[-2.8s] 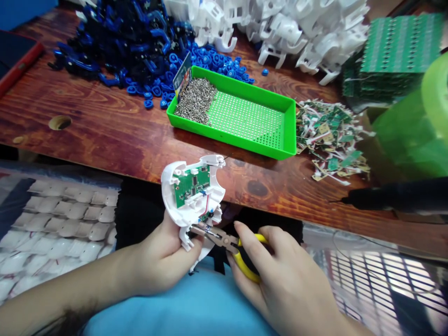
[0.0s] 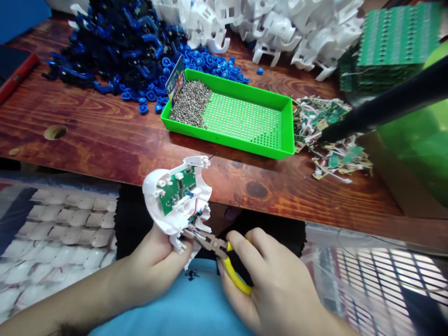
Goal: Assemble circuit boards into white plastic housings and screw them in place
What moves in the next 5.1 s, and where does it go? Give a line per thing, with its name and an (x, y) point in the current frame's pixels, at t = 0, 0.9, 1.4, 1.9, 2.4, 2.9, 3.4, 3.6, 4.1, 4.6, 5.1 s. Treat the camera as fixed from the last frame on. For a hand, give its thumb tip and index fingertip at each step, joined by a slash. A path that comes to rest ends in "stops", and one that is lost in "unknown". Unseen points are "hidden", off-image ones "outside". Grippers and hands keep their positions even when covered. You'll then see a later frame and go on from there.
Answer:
white plastic housing with green circuit boards: (178, 203) (189, 207) (192, 209) (197, 216) (194, 217) (198, 218) (197, 216) (194, 215) (191, 214) (177, 203) (175, 202)
yellow-handled pliers: (224, 252) (230, 246) (234, 250) (231, 248) (225, 251) (230, 251) (261, 252) (234, 250) (227, 246) (220, 249) (220, 245)
left hand: (195, 232)/(202, 202) (202, 232)/(202, 194) (197, 236)/(201, 199) (197, 239)/(207, 203) (200, 242)/(206, 219) (202, 243)/(209, 219) (199, 247)/(207, 220) (205, 243)/(206, 219) (200, 235)/(206, 204) (192, 230)/(198, 202) (199, 226)/(208, 201)
right hand: (227, 261)/(226, 238) (232, 257)/(231, 224) (237, 257)/(233, 229) (235, 256)/(233, 234) (229, 263)/(227, 230) (236, 258)/(235, 236) (252, 259)/(246, 248) (238, 259)/(236, 231) (229, 255)/(226, 225) (223, 257)/(220, 242) (220, 259)/(220, 225)

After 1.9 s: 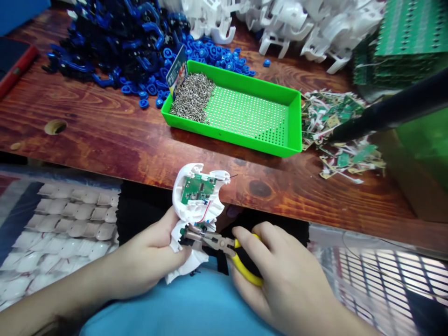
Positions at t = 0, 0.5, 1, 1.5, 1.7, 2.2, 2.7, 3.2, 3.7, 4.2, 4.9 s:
white plastic housing with green circuit boards: (197, 215) (194, 216) (199, 217) (197, 214) (195, 214) (192, 212) (178, 201) (176, 200) (186, 205) (187, 204) (188, 200)
yellow-handled pliers: (232, 248) (226, 251) (231, 251) (263, 254) (236, 251) (228, 246) (221, 249) (221, 245) (222, 245) (221, 248) (215, 244)
left hand: (197, 239)/(208, 201) (200, 241)/(207, 218) (202, 243)/(210, 219) (199, 246)/(208, 219) (205, 243)/(207, 218) (200, 234)/(207, 203) (193, 229)/(199, 200) (199, 225)/(209, 199) (197, 231)/(215, 213) (198, 233)/(214, 211) (200, 234)/(205, 236)
right hand: (237, 257)/(234, 233) (230, 263)/(229, 229) (237, 258)/(236, 236) (254, 260)/(248, 249) (239, 259)/(237, 231) (230, 255)/(227, 224) (224, 257)/(221, 241) (221, 258)/(221, 224) (224, 256)/(219, 224) (222, 257)/(215, 230) (213, 253)/(204, 236)

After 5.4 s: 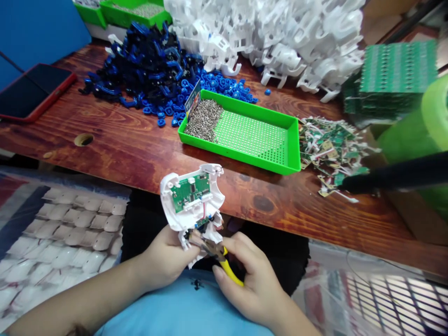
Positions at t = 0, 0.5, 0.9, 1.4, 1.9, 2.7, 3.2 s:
white plastic housing with green circuit boards: (193, 209) (199, 215) (201, 215) (203, 215) (206, 216) (204, 220) (198, 226)
yellow-handled pliers: (221, 257) (236, 254) (239, 260) (235, 253) (243, 254) (271, 221) (280, 198)
left hand: (213, 244)/(214, 235) (212, 245)/(221, 230) (213, 247)/(221, 224) (211, 243)/(219, 223) (210, 240)/(213, 210) (198, 257)/(222, 230) (186, 253)/(222, 233)
right hand: (219, 271)/(212, 250) (240, 260)/(244, 231) (239, 265)/(243, 236) (236, 260)/(238, 230) (246, 261)/(244, 235) (265, 237)/(279, 209) (276, 214)/(285, 185)

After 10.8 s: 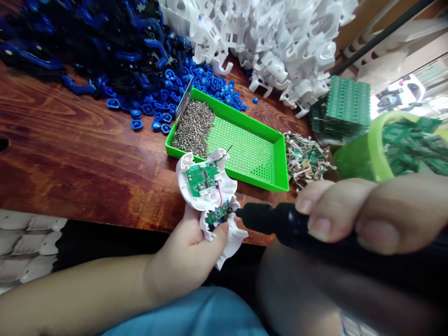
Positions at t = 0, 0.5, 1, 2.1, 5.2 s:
white plastic housing with green circuit boards: (211, 201) (209, 201) (214, 139) (267, 132) (246, 138)
left hand: (233, 219)/(226, 184) (232, 217)/(223, 184) (256, 176)/(247, 151) (285, 151)/(285, 140) (273, 154)/(263, 139)

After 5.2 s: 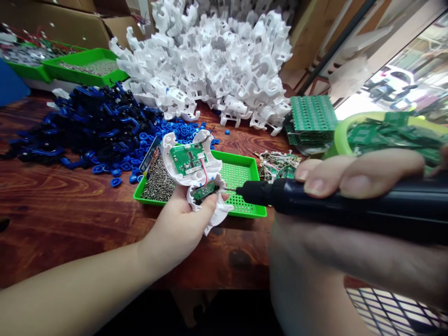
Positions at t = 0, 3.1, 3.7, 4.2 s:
white plastic housing with green circuit boards: (197, 180) (205, 178) (209, 179) (208, 145)
left hand: (222, 191)/(216, 176) (229, 201)/(224, 181) (236, 212)/(244, 206) (201, 173)/(200, 138)

